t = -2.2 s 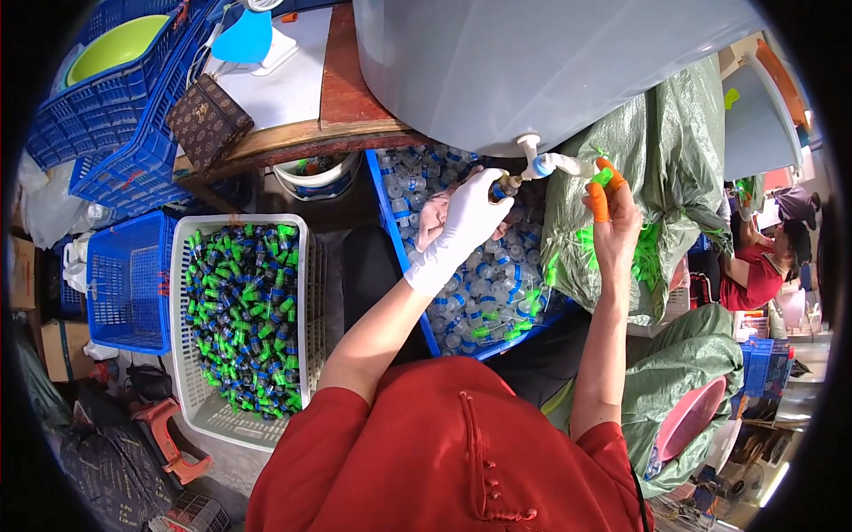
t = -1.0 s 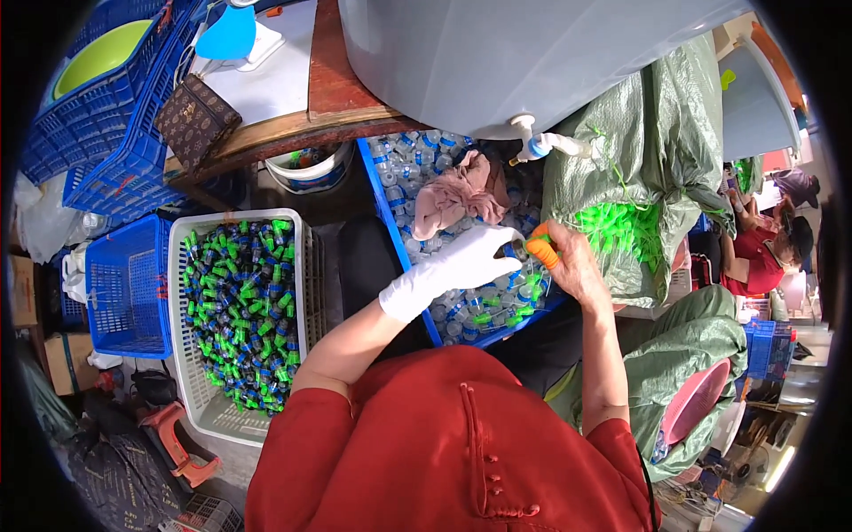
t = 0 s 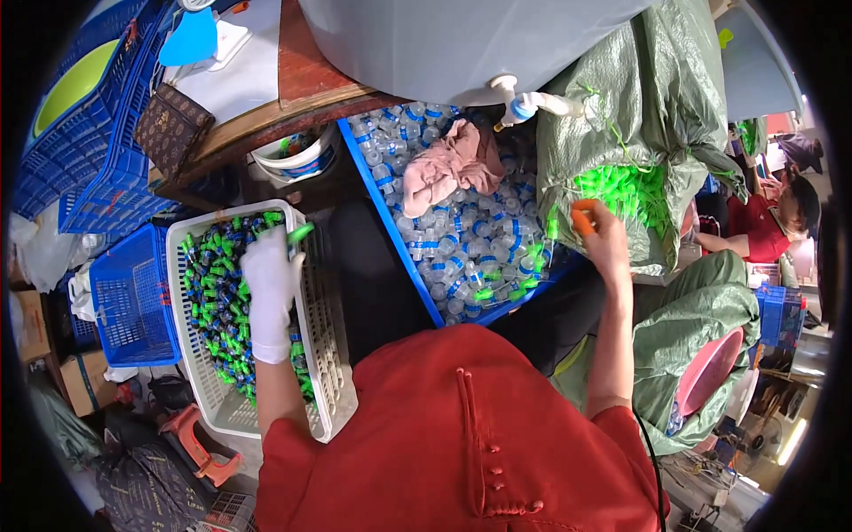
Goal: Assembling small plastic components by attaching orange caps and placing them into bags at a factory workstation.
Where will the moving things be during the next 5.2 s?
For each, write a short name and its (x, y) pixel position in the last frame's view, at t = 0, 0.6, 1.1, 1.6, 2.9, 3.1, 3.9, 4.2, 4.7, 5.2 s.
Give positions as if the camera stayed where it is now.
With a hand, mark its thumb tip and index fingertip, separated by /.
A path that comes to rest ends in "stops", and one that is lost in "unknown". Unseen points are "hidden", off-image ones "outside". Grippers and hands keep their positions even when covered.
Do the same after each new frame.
small clear bottle with blue label: hidden (484, 192) (492, 137) (494, 136) (508, 208) (508, 218) (495, 217) hidden hidden hidden
green cap with applicator stem: hidden (586, 224) (584, 111) (577, 119) (538, 205) (538, 212) (516, 217) (275, 214) hidden hidden
left hand: (317, 245)/(307, 221) (487, 200)/(485, 188) (502, 146)/(491, 119) (501, 150)/(492, 122) (511, 222)/(518, 189) (514, 235)/(520, 202) (491, 228)/(498, 203) (315, 252)/(299, 228) (496, 269)/(497, 249) (479, 255)/(475, 232)
right hand: (571, 215)/(576, 206) (577, 242)/(586, 222) (590, 121)/(599, 96) (570, 133)/(572, 113) (537, 221)/(536, 194) (529, 236)/(533, 214) (514, 228)/(523, 214) (547, 276)/(556, 264) (538, 269)/(550, 259) (539, 270)/(551, 259)

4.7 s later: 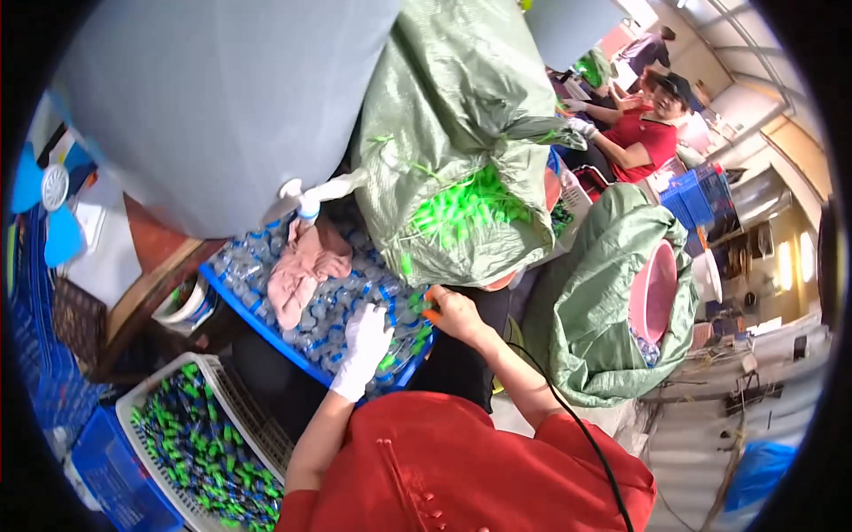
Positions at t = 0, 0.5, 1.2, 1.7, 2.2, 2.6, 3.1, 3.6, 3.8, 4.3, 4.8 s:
small clear bottle with blue label: hidden hidden (348, 326) (319, 235) (315, 238) (316, 223) (319, 224) (318, 230) (325, 249) (343, 276) (368, 302)
green cap with applicator stem: hidden hidden (412, 309) (442, 199) (433, 171) (390, 157) (386, 164) (398, 173) (391, 237) (391, 259) (388, 297)
left hand: (391, 329)/(383, 312) (370, 325)/(357, 307) (353, 331)/(343, 314) (329, 246)/(309, 222) (322, 251)/(312, 230) (285, 233)/(307, 222) (297, 228)/(306, 216) (294, 229)/(310, 230) (301, 243)/(317, 234) (328, 266)/(347, 273) (368, 288)/(373, 298)
right hand: (427, 311)/(434, 296) (427, 312)/(433, 297) (413, 316)/(408, 300) (429, 210)/(430, 172) (416, 189)/(412, 150) (393, 162)/(390, 122) (376, 173)/(382, 147) (388, 183)/(392, 159) (390, 245)/(388, 224) (394, 265)/(387, 248) (386, 305)/(390, 290)

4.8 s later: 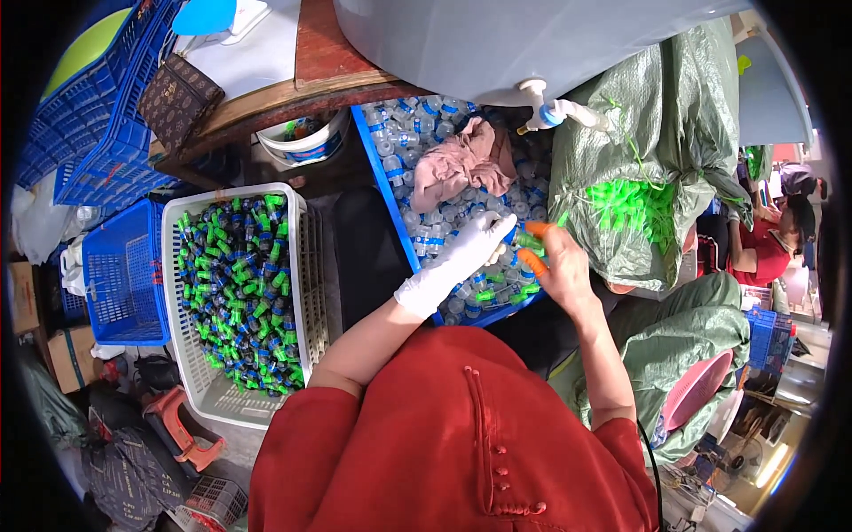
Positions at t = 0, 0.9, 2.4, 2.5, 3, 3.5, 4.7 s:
small clear bottle with blue label: hidden hidden (507, 138) (508, 139) (499, 164) (498, 233) (334, 234)
green cap with applicator stem: hidden (577, 237) (611, 129) (628, 131) (564, 194) (518, 239) (358, 228)
left hand: (516, 222)/(510, 233) (464, 235)/(452, 233) (518, 151)/(510, 128) (517, 151)/(510, 128) (505, 177)/(501, 149) (497, 248)/(507, 221) (358, 242)/(345, 222)
right hand: (526, 247)/(534, 236) (570, 239)/(582, 223) (601, 128)/(614, 110) (615, 128)/(631, 114) (556, 203)/(564, 184) (520, 250)/(519, 231) (507, 277)/(513, 268)

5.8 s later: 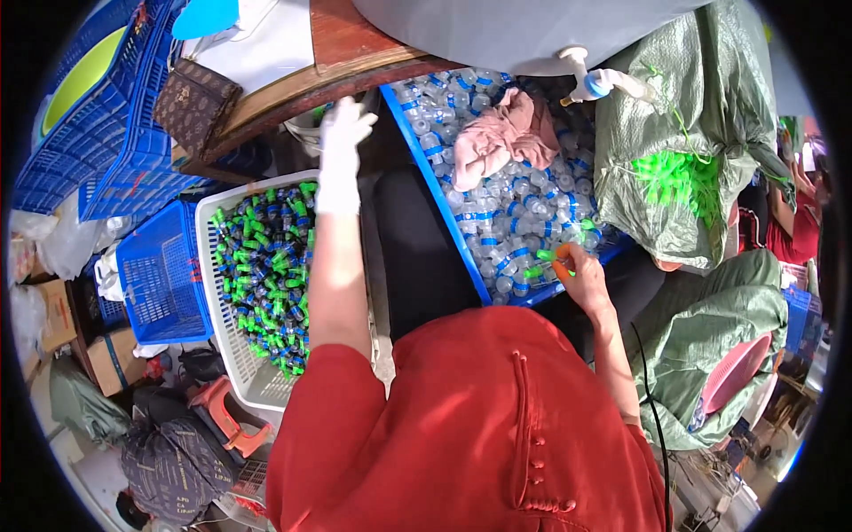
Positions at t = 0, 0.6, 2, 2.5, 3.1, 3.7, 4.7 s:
small clear bottle with blue label: hidden (522, 192) (557, 109) (553, 116) (568, 167) (561, 192) (580, 214)
green cap with applicator stem: hidden (599, 233) (650, 112) (673, 128) (601, 167) (589, 199) (594, 224)
left hand: (353, 100)/(362, 102) (514, 189)/(522, 183) (509, 103)/(534, 92) (513, 105)/(537, 95) (550, 148)/(563, 162) (556, 162)/(560, 184) (581, 205)/(575, 203)
right hand: (555, 266)/(561, 253) (582, 240)/(593, 216) (636, 115)/(640, 93) (649, 126)/(657, 101) (594, 186)/(600, 162) (583, 208)/(588, 190) (591, 233)/(595, 222)

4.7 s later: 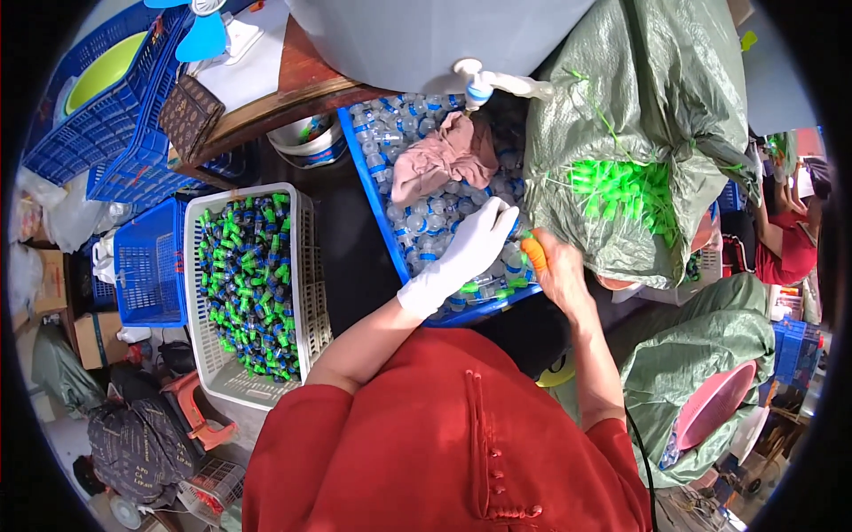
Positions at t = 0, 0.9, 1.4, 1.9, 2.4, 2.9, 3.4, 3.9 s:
small clear bottle with blue label: hidden hidden (470, 134) (472, 123) (473, 125) (466, 130) (481, 218) (485, 228)
green cap with applicator stem: hidden hidden (580, 182) (558, 102) (567, 102) (568, 141) (498, 221) (507, 240)
left hand: (511, 217)/(507, 216) (516, 229)/(516, 218) (430, 132)/(456, 124) (442, 122)/(461, 107) (453, 123)/(466, 116) (440, 125)/(455, 114) (477, 200)/(483, 217) (491, 221)/(489, 217)
right hand: (521, 245)/(531, 236) (532, 250)/(535, 234) (575, 189)/(581, 162) (551, 115)/(553, 87) (557, 113)/(571, 86) (558, 152)/(572, 128) (506, 225)/(506, 206) (498, 241)/(499, 255)

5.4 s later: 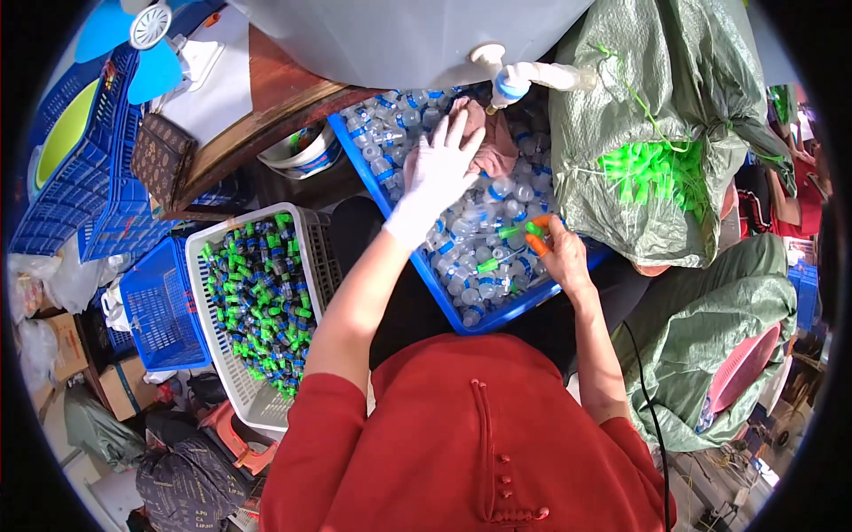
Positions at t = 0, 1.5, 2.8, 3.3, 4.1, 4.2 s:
small clear bottle with blue label: hidden (487, 124) (490, 123) (519, 173) (519, 236) (519, 232)
green cap with applicator stem: (534, 229) (643, 118) (603, 95) (549, 167) (542, 242) (546, 236)
pink cloth: (475, 142) (433, 164) stops
left hand: (477, 168)/(479, 142) (500, 139)/(493, 106) (505, 136)/(487, 103) (531, 194)/(527, 154) (523, 250)/(530, 221) (519, 250)/(525, 218)
right hand: (531, 239)/(541, 225) (623, 127)/(627, 103) (598, 102)/(601, 84) (537, 169)/(542, 155) (537, 248)/(553, 235) (540, 248)/(553, 226)

